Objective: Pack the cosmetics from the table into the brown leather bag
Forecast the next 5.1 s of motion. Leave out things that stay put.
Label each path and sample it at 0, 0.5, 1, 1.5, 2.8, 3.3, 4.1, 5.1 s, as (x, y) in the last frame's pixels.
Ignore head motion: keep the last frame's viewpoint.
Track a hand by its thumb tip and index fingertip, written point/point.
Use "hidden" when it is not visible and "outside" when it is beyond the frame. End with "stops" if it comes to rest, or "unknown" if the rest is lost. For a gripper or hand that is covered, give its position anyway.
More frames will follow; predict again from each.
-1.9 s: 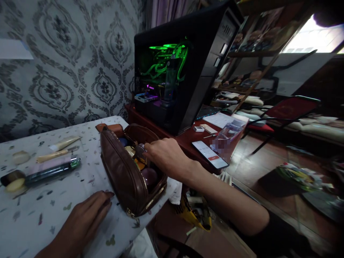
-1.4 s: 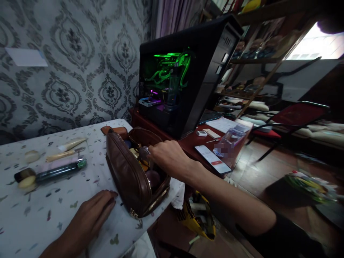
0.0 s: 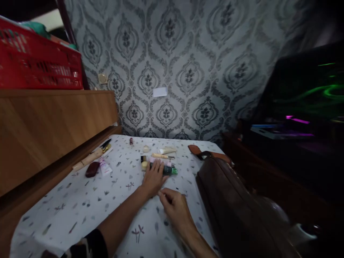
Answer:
beige concealer tube: (161, 156) (161, 156) (161, 156) (161, 156) (166, 157) (166, 156) (167, 153) (160, 184)
left hand: (167, 175)/(164, 162) (164, 170)/(162, 170) (162, 171)/(161, 171) (162, 156)/(162, 155) (162, 158)/(159, 155) (163, 159)/(161, 156) (163, 154)/(162, 154) (154, 183)/(152, 184)
right hand: (160, 190)/(160, 202) (163, 185)/(162, 194) (170, 184)/(166, 183) (170, 185)/(165, 184) (163, 189)/(159, 185) (163, 188)/(159, 186) (166, 186)/(161, 185) (168, 180)/(165, 180)

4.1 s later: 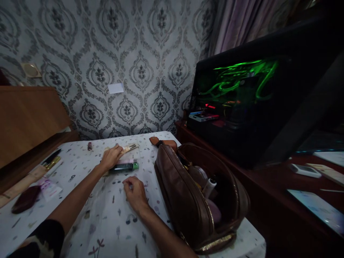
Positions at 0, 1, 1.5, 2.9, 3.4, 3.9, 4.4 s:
beige concealer tube: (127, 150) (118, 184) (117, 184) (120, 186) (120, 187) (137, 175) (187, 158)
left hand: (123, 153)/(122, 153) (113, 185)/(113, 187) (112, 186)/(112, 188) (111, 193)/(117, 184) (116, 193)/(117, 189) (137, 185)/(131, 183) (181, 166)/(178, 166)
right hand: (126, 184)/(121, 184) (126, 177)/(125, 178) (123, 178)/(125, 176) (125, 177)/(128, 183) (127, 175)/(130, 180) (140, 163)/(144, 166) (205, 139)/(200, 143)

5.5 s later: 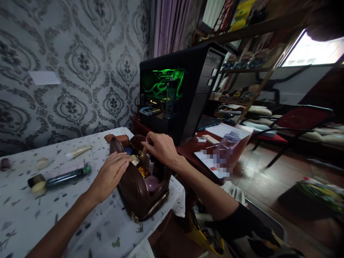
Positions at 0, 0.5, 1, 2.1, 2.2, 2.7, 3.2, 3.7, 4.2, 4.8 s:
left hand: (128, 162)/(133, 162) (140, 166)/(136, 171) unknown
right hand: (143, 142)/(147, 141) (143, 142)/(145, 141) (142, 144)/(144, 141) (142, 148)/(144, 147) (143, 147)/(143, 146) (144, 148)/(145, 146) (145, 150)/(146, 147) (144, 148)/(146, 146) (144, 149)/(146, 147) (146, 150)/(147, 149)

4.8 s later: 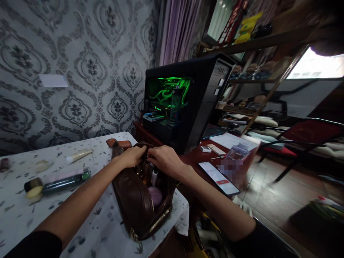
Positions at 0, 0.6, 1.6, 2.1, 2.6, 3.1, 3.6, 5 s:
left hand: (141, 159)/(145, 155) (141, 160)/(146, 160) (142, 164)/(147, 160) (140, 164)/(145, 160) (138, 155)/(143, 157) (132, 151)/(133, 155) (132, 152)/(137, 153) (136, 149)/(137, 150)
right hand: (149, 159)/(150, 158) (148, 159)/(150, 158) (145, 170)/(149, 159) (154, 168)/(142, 151) (149, 173)/(143, 159) (148, 175)/(140, 159) (147, 175)/(142, 159) (179, 239)/(164, 227)

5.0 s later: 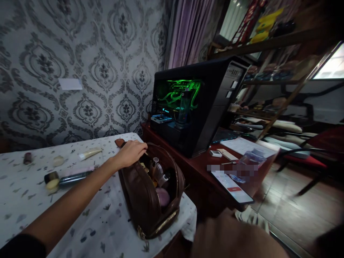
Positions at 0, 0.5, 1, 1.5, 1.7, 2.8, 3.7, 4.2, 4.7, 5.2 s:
left hand: (144, 149)/(145, 151) (128, 165)/(133, 161) (126, 167)/(133, 162) (148, 171)/(143, 177) (146, 175)/(140, 180) (112, 186)/(116, 168) (25, 185)/(20, 179) (20, 176)/(12, 173) outside outside

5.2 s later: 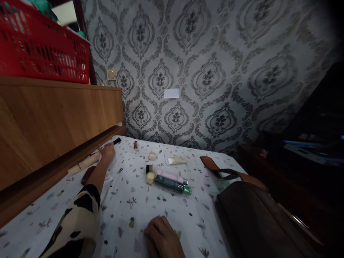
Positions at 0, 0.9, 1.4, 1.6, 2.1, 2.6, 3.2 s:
black cosmetic tube: (116, 142) (121, 144) (128, 148) (127, 149) (132, 153) (138, 161) (142, 170)
left hand: (116, 150)/(114, 146) (118, 150)/(117, 146) (124, 154)/(123, 150) (121, 155)/(121, 150) (129, 156)/(127, 152) (134, 162)/(130, 162) (136, 170)/(133, 171)

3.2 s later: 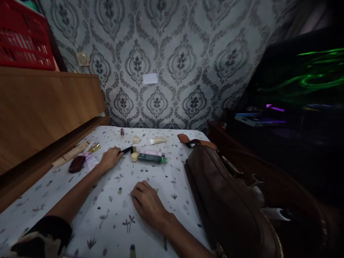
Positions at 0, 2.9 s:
black cosmetic tube: (126, 150) (183, 196)
right hand: (133, 197)/(131, 199) (188, 201)/(182, 188)

